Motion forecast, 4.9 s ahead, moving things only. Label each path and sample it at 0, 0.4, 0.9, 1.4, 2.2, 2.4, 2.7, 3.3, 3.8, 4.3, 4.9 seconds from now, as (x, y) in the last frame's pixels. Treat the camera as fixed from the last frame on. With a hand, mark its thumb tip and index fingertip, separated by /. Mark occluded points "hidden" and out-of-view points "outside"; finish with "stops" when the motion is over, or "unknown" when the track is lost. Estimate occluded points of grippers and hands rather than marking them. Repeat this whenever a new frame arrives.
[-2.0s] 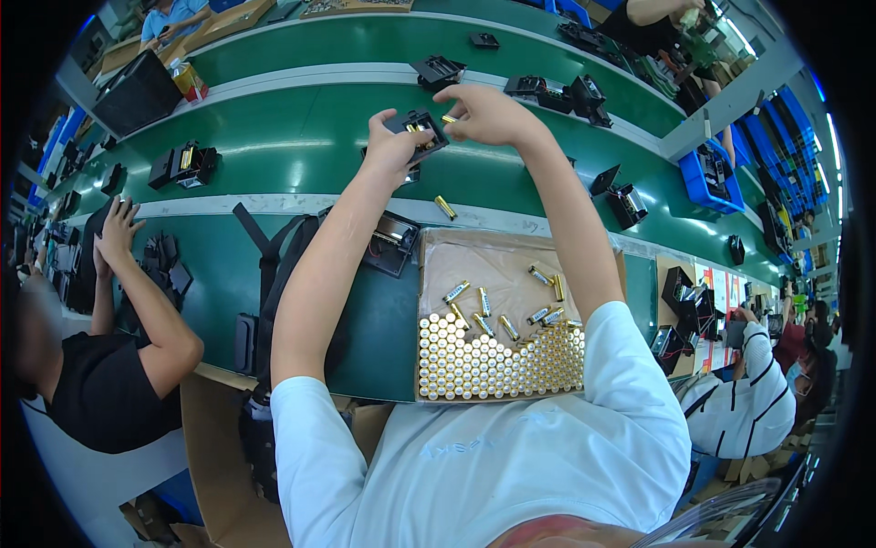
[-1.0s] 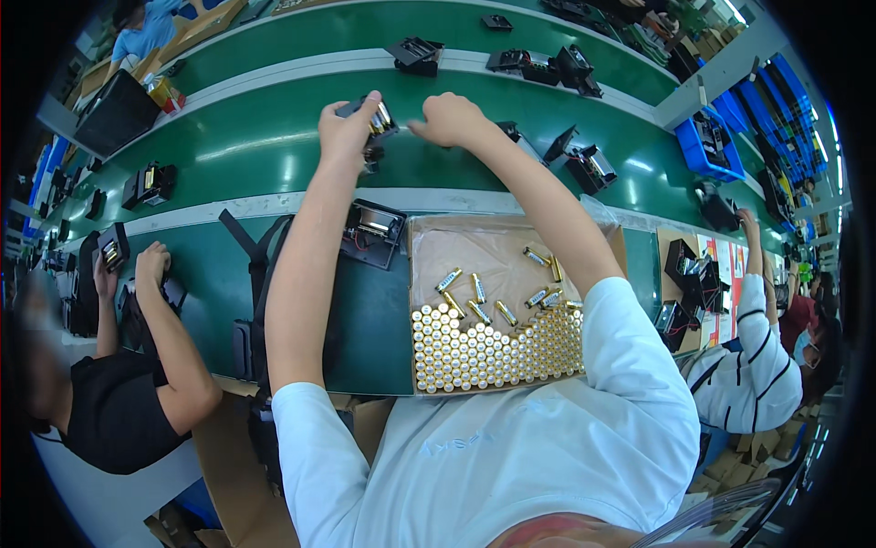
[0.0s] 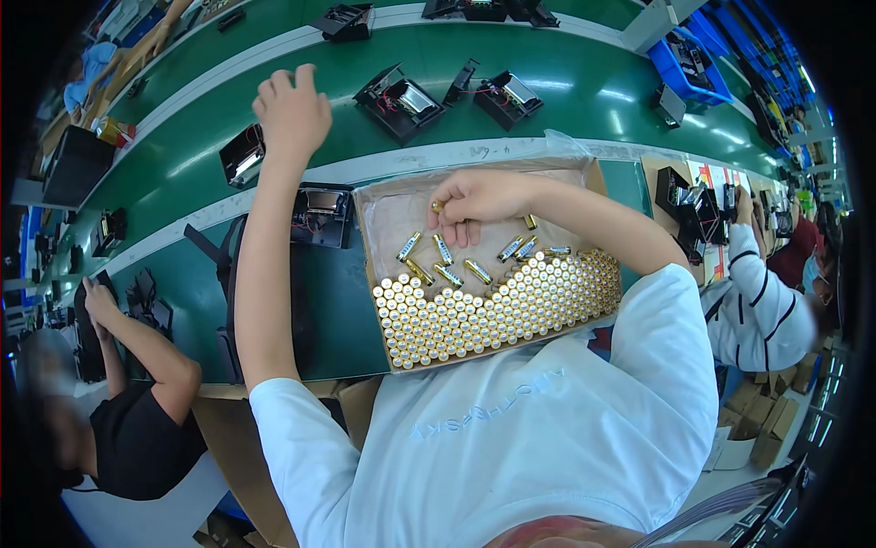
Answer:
black plastic device with battery holder: (401, 104) (383, 110) (348, 112) (322, 125) (275, 120) (259, 124) (243, 132) (230, 131) (224, 126) (226, 131) (219, 129)
gold AA battery: (437, 208) (434, 235) (396, 232) (371, 206) (276, 88) (273, 98) (263, 96) hidden hidden hidden hidden
handful of gold AA batteries: (426, 248) (427, 245) (396, 247) (385, 232) hidden hidden hidden hidden (249, 107) stops
left hand: (316, 92)/(304, 68) (350, 90)/(348, 81) (322, 94)/(309, 82) (306, 111)/(309, 85) (267, 93)/(266, 91) (256, 96)/(253, 98) (243, 104)/(245, 104) (239, 113)/(228, 105) (236, 112)/(230, 103) (233, 110)/(242, 100) (249, 119)/(231, 107)
right hand: (442, 220)/(444, 235) (432, 243)/(458, 239) (392, 247)/(416, 241) (378, 230)/(397, 232) (273, 105)/(289, 111) (265, 108)/(280, 109) (261, 104)/(272, 99) (248, 104)/(267, 92) (248, 113)/(264, 103) (244, 109)/(264, 96) (243, 107)/(263, 104)

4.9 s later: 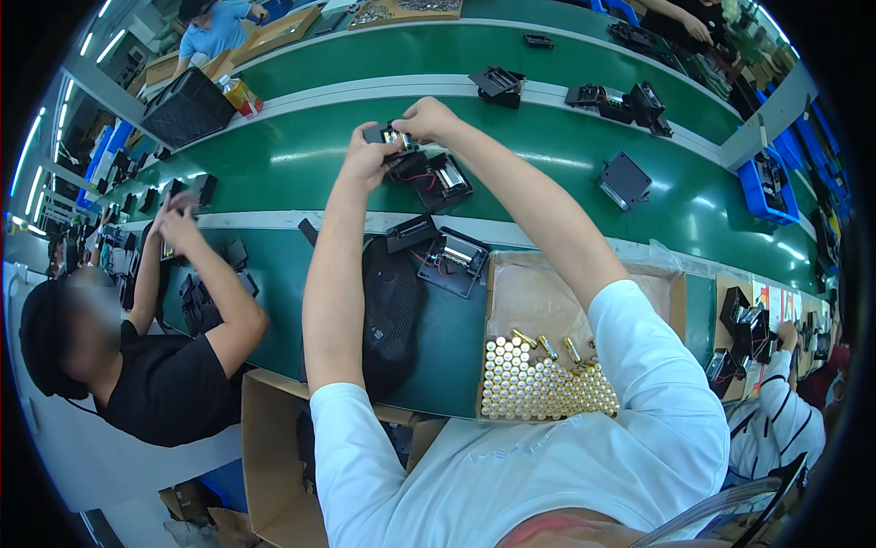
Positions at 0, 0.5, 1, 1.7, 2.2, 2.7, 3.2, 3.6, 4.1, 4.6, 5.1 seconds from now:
black plastic device with battery holder: (396, 148) (368, 148) (352, 158) (259, 166) (259, 166) (259, 166) (259, 166) (259, 166) (259, 166) (259, 166) hidden
black plastic device with wired lid: (441, 184) (421, 180) (444, 212) (462, 257) stops
black plastic device with battery holder: (624, 181) (624, 181) (624, 181) (595, 182) (619, 192) (621, 203) (557, 187) (542, 189) (526, 179) (509, 176) (508, 166)
handful of gold AA batteries: (603, 336) (603, 336) (603, 336) (603, 336) (588, 334) (574, 331) (601, 213) (534, 157) (534, 144) (519, 161) (522, 145)
left hand: (398, 145)/(379, 126) (344, 143)/(322, 136) (347, 121)/(338, 116) (566, 173)/(553, 139) (575, 165)/(559, 140) (577, 172)/(570, 158) (522, 156)/(501, 143) (512, 147)/(512, 146) (503, 145)/(505, 146) (507, 146)/(482, 136) (517, 168)/(490, 131)
right hand: (393, 131)/(410, 136) (424, 197)/(410, 148) (445, 243)/(420, 179) (609, 324)/(602, 298) (595, 328)/(582, 319) (583, 329)/(582, 321) (599, 226)/(599, 231) (547, 153)/(534, 148) (537, 160)/(528, 149) (534, 170)/(523, 151) (539, 154)/(534, 141)

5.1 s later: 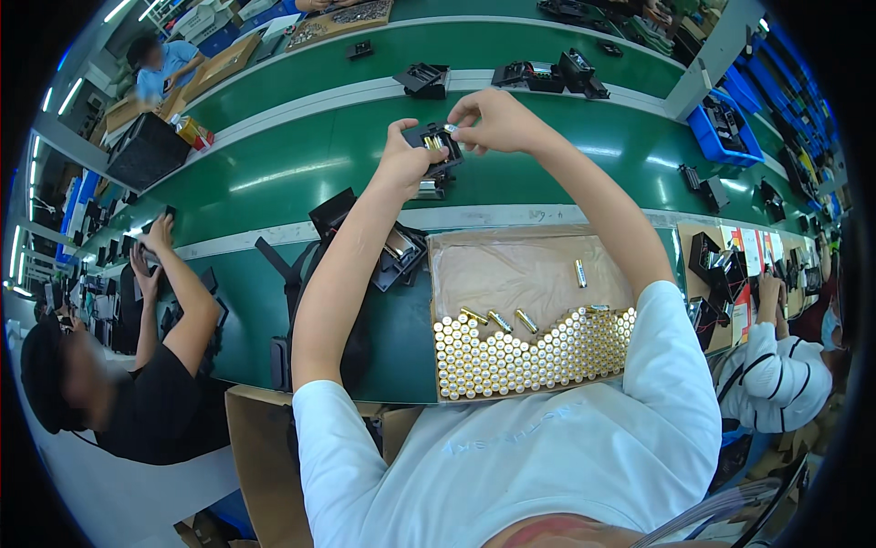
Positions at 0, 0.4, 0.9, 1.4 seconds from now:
black plastic device with battery holder: (433, 155) (437, 164) (427, 165) (385, 179)
handful of gold AA batteries: (445, 133) (449, 154) (437, 155) (380, 166)
left hand: (444, 155)/(416, 125) (439, 151)/(422, 128) (425, 147)/(409, 122) (356, 157)/(342, 145)
right hand: (461, 138)/(456, 126) (437, 127)/(456, 131) (443, 148)/(461, 168) (434, 340)/(443, 319)

